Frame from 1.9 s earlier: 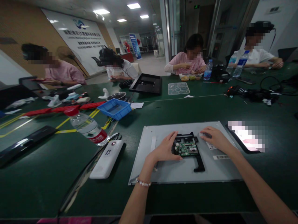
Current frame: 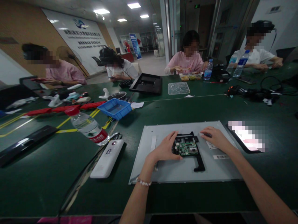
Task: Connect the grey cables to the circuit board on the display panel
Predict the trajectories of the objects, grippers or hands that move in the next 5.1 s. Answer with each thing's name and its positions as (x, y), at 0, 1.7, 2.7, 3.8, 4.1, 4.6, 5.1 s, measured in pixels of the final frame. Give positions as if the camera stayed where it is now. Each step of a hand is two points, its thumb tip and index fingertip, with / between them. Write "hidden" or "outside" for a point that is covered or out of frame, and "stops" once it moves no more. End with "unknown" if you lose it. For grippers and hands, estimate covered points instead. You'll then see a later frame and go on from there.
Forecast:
small white tape piece: (201, 134) (187, 132) stops
small white tape piece: (209, 144) hidden hidden (208, 143) (205, 144) (200, 148) (199, 149)
right hand: (203, 135)/(200, 134) (189, 135)/(188, 136) (190, 134)/(187, 134) (212, 143)/(209, 141) (210, 144)/(207, 142) (203, 147)/(203, 145) (202, 148)/(201, 147)

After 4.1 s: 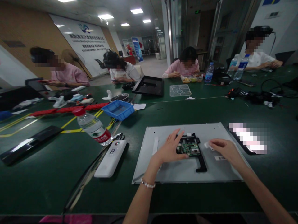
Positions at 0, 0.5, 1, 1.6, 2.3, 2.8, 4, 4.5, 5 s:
long white tape strip: (156, 145) (156, 145) (156, 145) (156, 145) (156, 145) (156, 145) (165, 154) (164, 152) (167, 156)
small white tape piece: (207, 145) (202, 149) (201, 149) (200, 149) (202, 149) stops
left hand: (188, 158)/(185, 132) (196, 155)/(201, 143) (197, 155)/(202, 150) (197, 155)/(202, 148) (172, 132)/(174, 127) (158, 140)/(160, 137) (162, 154)/(166, 148) (165, 157)/(165, 148) (166, 158)/(166, 148)
right hand: (211, 144)/(209, 143) (205, 147)/(205, 146) (204, 148)/(203, 147) (204, 150)/(202, 151) (207, 147)/(205, 148) (207, 147)/(205, 149) (168, 181)/(164, 162) (166, 193)/(165, 164) (194, 173)/(187, 163)

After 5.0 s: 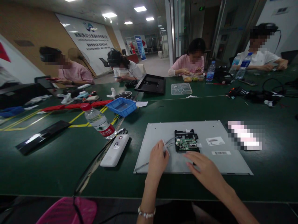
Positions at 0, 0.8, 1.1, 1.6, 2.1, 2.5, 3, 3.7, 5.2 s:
long white tape strip: (164, 146) (162, 140) stops
small white tape piece: (199, 145) (200, 145) (202, 145) (206, 142) stops
left hand: (165, 151)/(165, 142) (167, 157)/(169, 150) (164, 155)/(168, 152) (161, 151)/(165, 148) (159, 150)/(163, 148) (159, 151)/(163, 147) (161, 151)/(163, 146) (162, 151)/(165, 145) (187, 130)/(188, 131)
right hand: (189, 164)/(183, 156) (203, 147)/(198, 142) (205, 144)/(203, 143) (209, 141)/(207, 140) (208, 145)/(205, 139) (208, 144)/(204, 139) (208, 144)/(203, 138) (210, 140)/(207, 138) (210, 140)/(206, 139)

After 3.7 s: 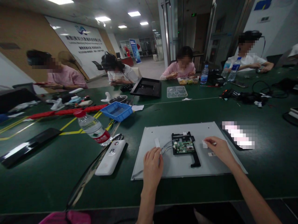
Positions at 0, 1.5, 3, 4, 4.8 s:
small white tape piece: (205, 145) (204, 144) (196, 144) stops
left hand: (161, 156)/(163, 150) (185, 134)/(186, 135) (191, 155)/(195, 146) (199, 157)/(196, 145) (199, 159)/(196, 146)
right hand: (207, 142)/(204, 141) (207, 142)/(203, 142) (200, 144)/(197, 142) (200, 145)/(196, 142) (201, 145)/(197, 144)

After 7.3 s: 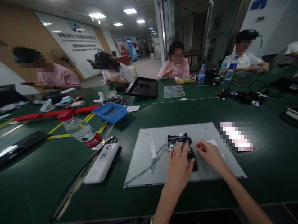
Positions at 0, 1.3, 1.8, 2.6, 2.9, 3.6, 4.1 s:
small white tape piece: (181, 134) (182, 132) (181, 130) (196, 133) (194, 134) (195, 133) (184, 134)
small white tape piece: (195, 147) (189, 142) stops
left hand: (190, 159)/(189, 144) (151, 143)/(155, 142) (151, 143)/(155, 141) (152, 140)/(154, 136) (158, 135)/(160, 128) (177, 157)/(174, 131) (175, 160)/(174, 133)
right hand: (198, 148)/(196, 147) (183, 133)/(181, 134) (182, 134)/(179, 131) (199, 132)/(198, 129) (195, 136)/(195, 133) (198, 133)/(195, 134) (186, 134)/(182, 133)

